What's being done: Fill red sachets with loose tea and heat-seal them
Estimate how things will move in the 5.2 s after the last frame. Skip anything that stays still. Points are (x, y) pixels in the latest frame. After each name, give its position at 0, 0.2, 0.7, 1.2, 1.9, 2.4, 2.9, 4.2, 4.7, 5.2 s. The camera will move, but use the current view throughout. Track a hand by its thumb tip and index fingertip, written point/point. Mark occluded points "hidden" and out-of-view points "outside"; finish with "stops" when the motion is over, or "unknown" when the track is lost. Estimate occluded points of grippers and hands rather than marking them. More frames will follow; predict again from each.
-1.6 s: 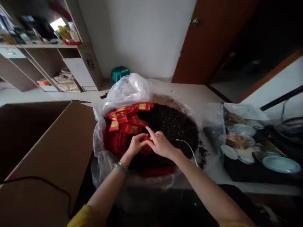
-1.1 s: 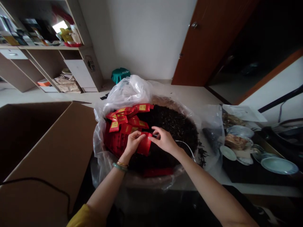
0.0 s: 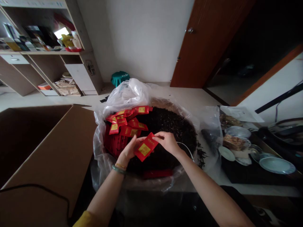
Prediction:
black corded handheld heat sealer: hidden hidden hidden hidden hidden hidden hidden (159, 131) (151, 139) (151, 140)
left hand: (140, 138)/(151, 138) (152, 153)/(152, 144) (153, 151)/(152, 143) (153, 151)/(152, 142) (154, 151)/(152, 145) (153, 150)/(151, 144) (152, 149)/(151, 142) (148, 142)/(148, 139) (153, 150)/(151, 149) (153, 151)/(152, 148)
right hand: (152, 137)/(151, 138) (151, 138)/(149, 135) (148, 141)/(149, 140) (148, 141)/(146, 141) (148, 143)/(147, 145) (148, 141)/(147, 140) (150, 139)/(147, 135) (158, 136)/(158, 128) (150, 143)/(148, 139) (151, 146)/(149, 139)

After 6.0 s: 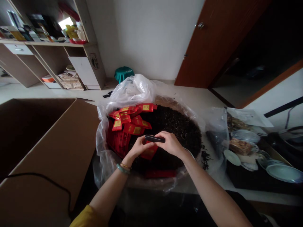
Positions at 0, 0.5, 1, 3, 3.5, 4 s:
red tea sachet: (149, 151) (148, 153) (149, 152) hidden (144, 112) (144, 112)
black corded handheld heat sealer: (155, 139) (154, 140) (155, 139) (164, 140) stops
left hand: (155, 144)/(154, 139) (152, 141)/(151, 139) (153, 141)/(152, 137) (139, 133)/(135, 127) (141, 133)/(139, 129) (142, 133)/(141, 130)

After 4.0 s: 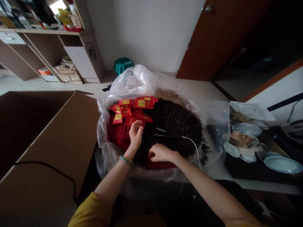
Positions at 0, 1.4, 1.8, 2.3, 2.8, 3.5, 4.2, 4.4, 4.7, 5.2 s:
red tea sachet: (152, 156) (154, 138) (157, 136) (156, 134) (158, 135) (153, 135) (149, 131) stops
left hand: (143, 126)/(142, 123) (155, 134)/(155, 136) (154, 133)/(154, 134) (146, 125)/(149, 129) (155, 141)/(159, 127) (152, 138)/(153, 129) (149, 134)/(147, 126) stops
right hand: (152, 158)/(149, 160) (158, 131)/(159, 137) (157, 135)/(156, 138) (155, 138)/(151, 137) (157, 131)/(150, 132) unknown

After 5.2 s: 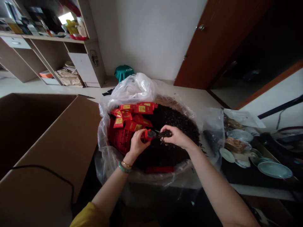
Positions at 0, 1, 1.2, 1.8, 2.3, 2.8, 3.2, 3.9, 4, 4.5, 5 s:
handful of loose dark tea leaves: (166, 134) (153, 130) (151, 132) hidden hidden hidden hidden hidden hidden hidden hidden
right hand: (161, 140)/(160, 134) (153, 134)/(148, 127) (152, 134)/(148, 132) (150, 135)/(151, 137) (158, 146)/(158, 146) (158, 154)/(153, 148) (153, 131)/(152, 128) (158, 132)/(155, 132) (156, 136)/(153, 134) (159, 138)/(157, 138) (153, 133)/(151, 134)

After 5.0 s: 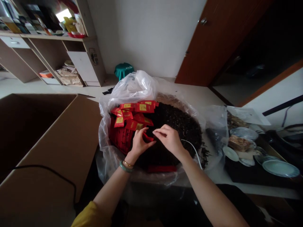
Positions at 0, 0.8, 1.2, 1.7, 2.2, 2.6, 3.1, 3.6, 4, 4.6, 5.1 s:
red tea sachet: (148, 137) (153, 137) (159, 139) (156, 140) (154, 138) (154, 140) (152, 139) (153, 140) (153, 139) (148, 136) (152, 139)
right hand: (154, 132)/(152, 133) (156, 133)/(158, 136) (159, 129)/(161, 135) (156, 145)/(156, 145) (156, 136)/(160, 142) (153, 142)/(157, 146) (163, 136)/(160, 138) (158, 142)/(155, 141) (158, 139)/(155, 140) (164, 141)/(161, 137) (156, 134)/(153, 133)

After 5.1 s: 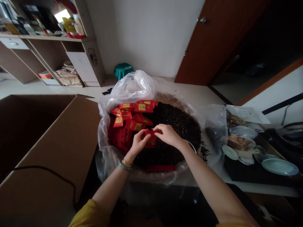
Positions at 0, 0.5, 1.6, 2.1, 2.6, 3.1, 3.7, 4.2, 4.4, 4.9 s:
left hand: (151, 135)/(149, 132) (148, 132)/(148, 134) (156, 144)/(150, 131) (151, 140)/(148, 130) (151, 142)/(149, 131) (152, 142)/(148, 129) (151, 143)/(148, 129) (151, 141)/(147, 129) stops
right hand: (155, 133)/(152, 133) (150, 133)/(152, 136) (151, 133)/(153, 136) (148, 133)/(145, 130) (159, 155)/(153, 145) (160, 149)/(154, 146) (153, 135)/(148, 131) (154, 140)/(152, 132) (149, 137)/(144, 131) (163, 139)/(161, 139)

